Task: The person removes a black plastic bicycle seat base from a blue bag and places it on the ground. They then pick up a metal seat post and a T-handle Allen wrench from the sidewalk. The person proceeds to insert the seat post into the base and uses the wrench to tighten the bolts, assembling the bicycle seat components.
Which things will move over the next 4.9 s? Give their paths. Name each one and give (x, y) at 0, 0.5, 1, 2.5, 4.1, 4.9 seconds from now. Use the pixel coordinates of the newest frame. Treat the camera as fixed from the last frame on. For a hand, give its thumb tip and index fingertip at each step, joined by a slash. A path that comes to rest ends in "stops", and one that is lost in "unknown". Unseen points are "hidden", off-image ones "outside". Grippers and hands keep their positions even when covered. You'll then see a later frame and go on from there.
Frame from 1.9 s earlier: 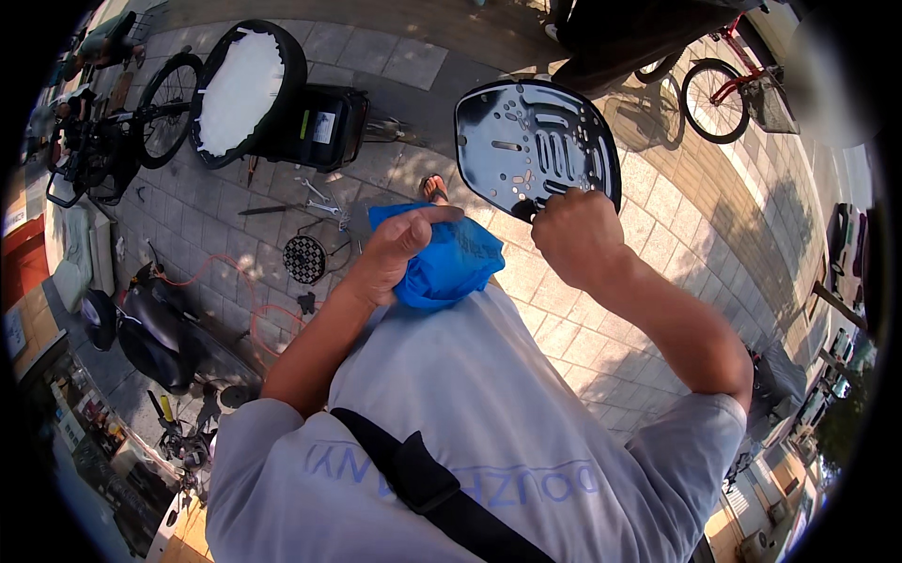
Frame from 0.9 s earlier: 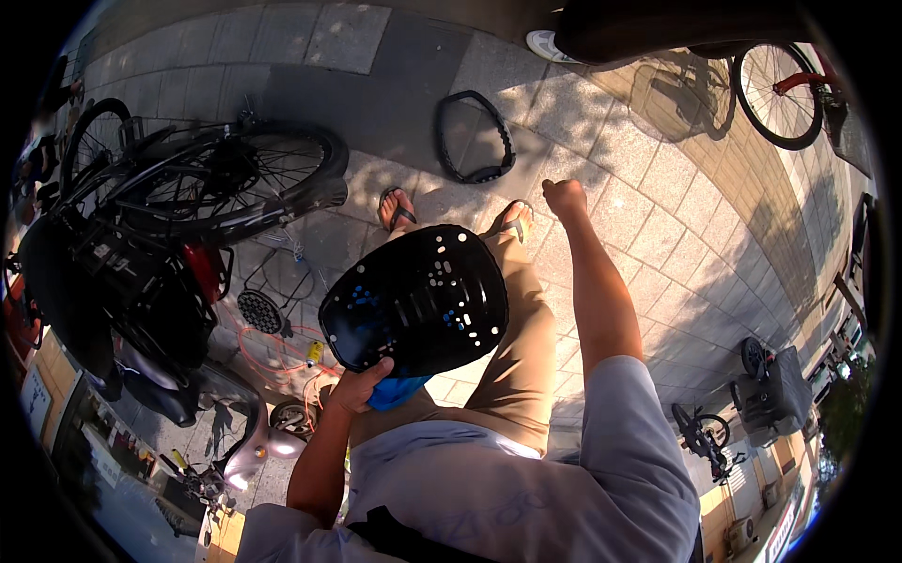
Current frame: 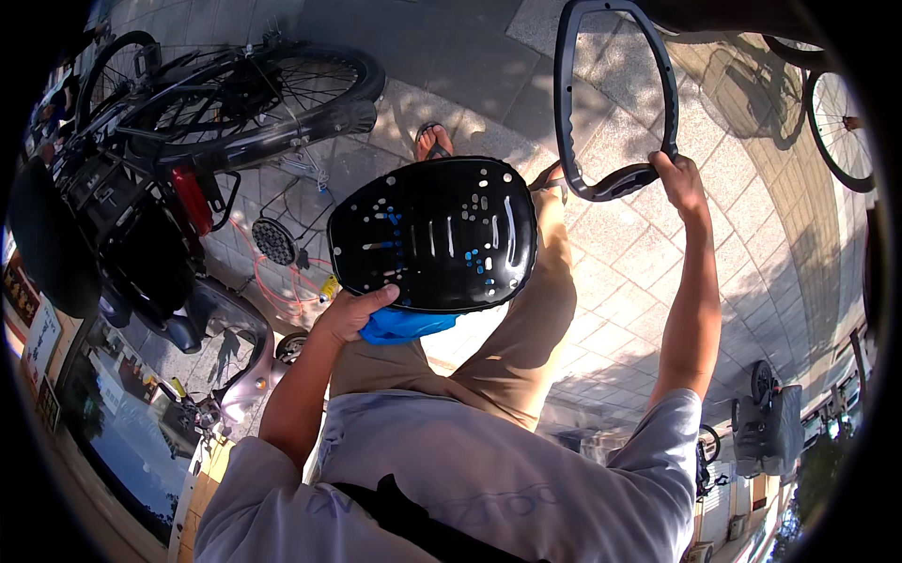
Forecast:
black perforated seat base plate: (433, 235) (499, 345) (522, 436) outside hidden hidden
black plastic ring frame: (616, 99) (493, 368) (500, 475) (610, 253) hidden hidden
blue bag: (406, 325) (390, 411) (355, 473) (359, 493) hidden hidden
left hand: (393, 291)/(402, 271) (408, 386)/(424, 354) (378, 500)/(414, 435) (234, 452)/(254, 405) unknown
right hand: (655, 156)/(661, 176) (672, 341)/(717, 330) (733, 409)/(751, 369) unknown

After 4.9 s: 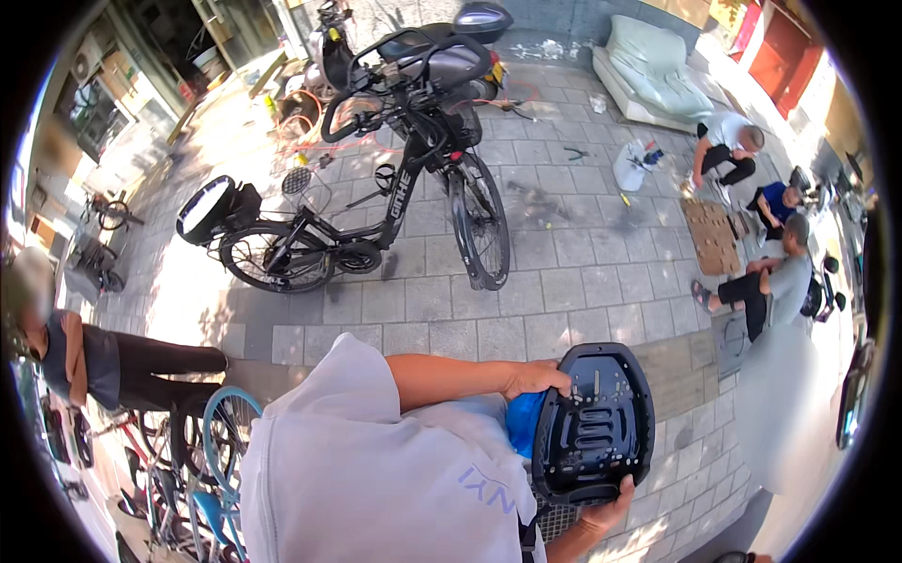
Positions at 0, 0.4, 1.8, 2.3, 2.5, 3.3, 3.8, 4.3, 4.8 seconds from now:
black perforated seat base plate: (593, 425) (679, 365) (807, 385) (826, 390) (831, 386) (842, 352) (847, 317) (847, 282) (852, 261)
black plastic ring frame: (593, 425) (679, 365) (807, 385) (826, 390) (831, 386) (840, 338) (846, 308) (842, 272) (836, 247)
blue bag: (523, 422) (609, 359) (793, 377) (815, 381) (817, 387) (841, 354) (847, 330) (844, 291) (840, 263)
left hand: (566, 392)/(576, 394) (655, 350)/(657, 353) (801, 364)/(799, 364) (823, 369)/(820, 371) (827, 369)/(820, 374) (842, 348)/(841, 354) (848, 319)/(846, 326) (846, 285)/(844, 291) (840, 255)/(840, 261)
right hand: (631, 475)/(622, 451) (727, 392)/(719, 370) (817, 405)/(811, 402) (831, 409)/(828, 406) (837, 401)/(834, 401) (853, 347)/(847, 352) (856, 314)/(850, 311) (859, 289)/(854, 288) (861, 262)/(857, 265)

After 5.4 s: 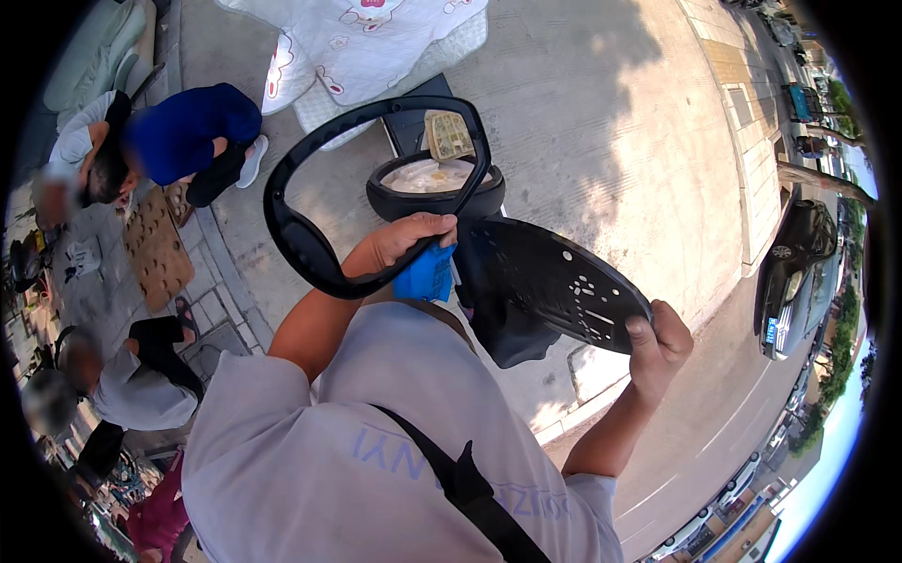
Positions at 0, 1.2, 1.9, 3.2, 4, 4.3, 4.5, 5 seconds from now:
black perforated seat base plate: (552, 281) (534, 317) (654, 266) (608, 108) (509, 102) stops
black plastic ring frame: (376, 194) (479, 300) (379, 428) (576, 147) (540, 162) (526, 157) (521, 151) (470, 107)
blue bag: (424, 273) hidden (485, 385) (628, 162) (551, 151) (555, 153) (555, 150) (547, 152)
left hand: (455, 217)/(445, 246) (506, 302)/(523, 300) (435, 378)/(460, 384) (617, 130)/(624, 146) (557, 138)/(567, 142) (543, 136)/(552, 138) (538, 131)/(548, 133) (521, 144)/(527, 141)
right hand: (626, 322)/(648, 347) (648, 308)/(617, 288) (696, 273)/(697, 289) (615, 94)/(634, 101) (523, 86)/(534, 85) (521, 83)/(531, 78) (511, 108)/(517, 106) (486, 82)/(493, 81)

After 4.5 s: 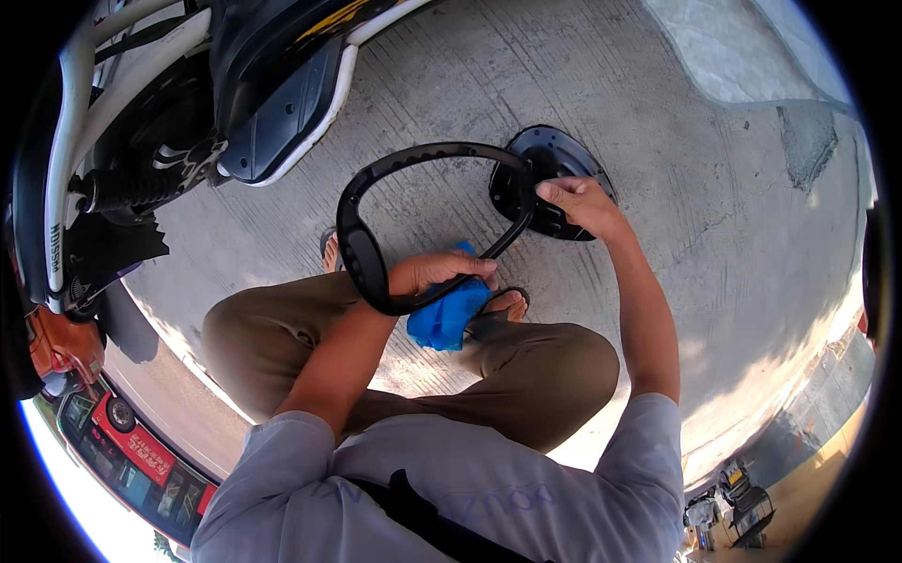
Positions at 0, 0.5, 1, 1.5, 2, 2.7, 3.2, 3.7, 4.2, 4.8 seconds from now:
black plastic ring frame: (435, 225) (535, 107) (556, 111) stops
blue bag: (447, 310) (429, 293) (432, 238) (507, 207) (523, 211) (587, 210) (619, 215) (629, 204) (647, 208) (692, 227)
left hand: (491, 263)/(491, 288) (437, 224)/(455, 238) (405, 200)/(399, 175) (507, 193)/(505, 153) (450, 181)/(440, 172) (524, 168)/(521, 163) (579, 159)/(573, 154) (563, 152)/(565, 154) (575, 118)/(559, 111) (713, 142)/(699, 136)
right hand: (543, 190)/(556, 205) (600, 133)/(606, 151) (479, 210)/(493, 198) (460, 198)/(449, 187) (480, 175)/(468, 161) (624, 223)/(619, 218) (662, 229)/(664, 213) (571, 233)/(589, 200) (681, 244)/(696, 233) (739, 290)/(736, 283)

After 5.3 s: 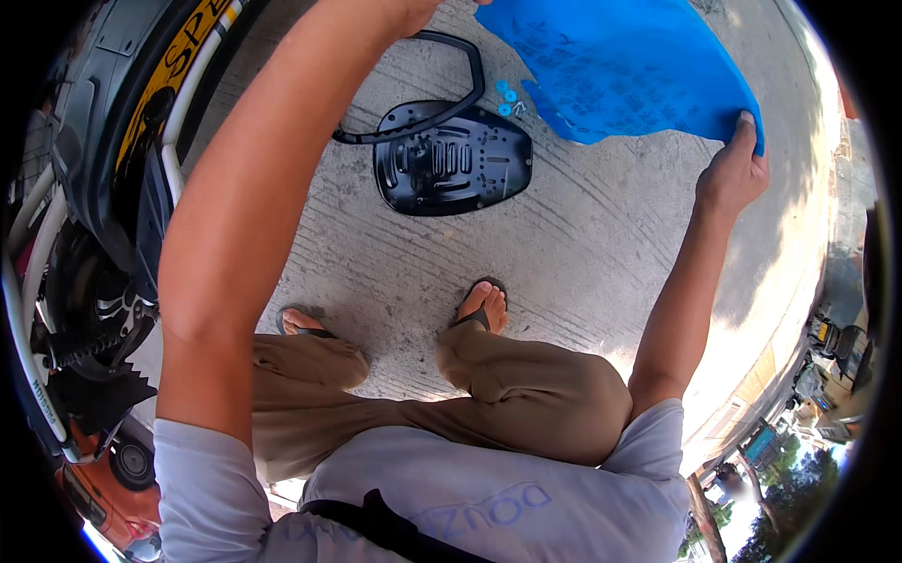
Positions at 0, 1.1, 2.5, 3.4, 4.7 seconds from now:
blue bag: (627, 68) (621, 68) (652, 194) stops
small clear plastic hardware packet: hidden (567, 133) (548, 141) (506, 144) (499, 170)
left hand: outside outside (526, 160)/(517, 114) (494, 130)/(498, 147) (493, 156)/(490, 190)

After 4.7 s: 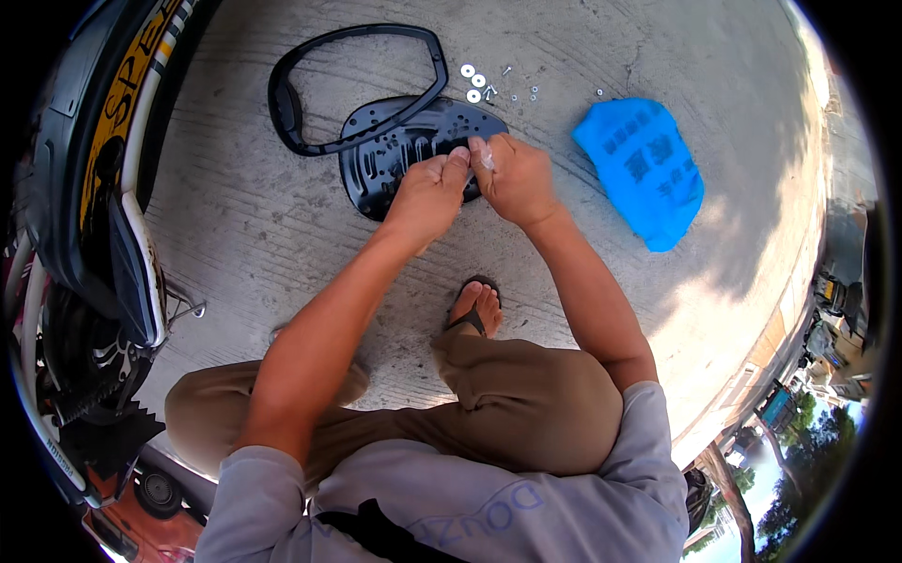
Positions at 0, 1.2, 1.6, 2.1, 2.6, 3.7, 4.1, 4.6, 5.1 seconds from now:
blue bag: (641, 169) (641, 169) (641, 169) (641, 169) (641, 169) (654, 191) (594, 245) (582, 276) (582, 276)
small clear plastic hardware packet: (476, 160) (483, 132) (497, 104) (478, 87) (508, 86) (437, 297) hidden hidden hidden
torn scrap of clear plastic: hidden (601, 171) (568, 158) (532, 183) (540, 147) (531, 231) hidden hidden hidden
left hand: (464, 149)/(465, 185) (500, 138)/(493, 135) (504, 117)/(492, 100) (478, 93)/(481, 90) (498, 94)/(493, 87) (414, 294)/(428, 284) (428, 291)/(438, 263) (402, 310)/(407, 268) outside/(165, 536)
right hand: (468, 147)/(489, 159) (598, 174)/(607, 180) (571, 163)/(576, 171) (533, 186)/(534, 195) (536, 149)/(531, 155) (591, 180)/(601, 171) (523, 258)/(530, 251) (445, 257)/(444, 226) outside/(182, 545)

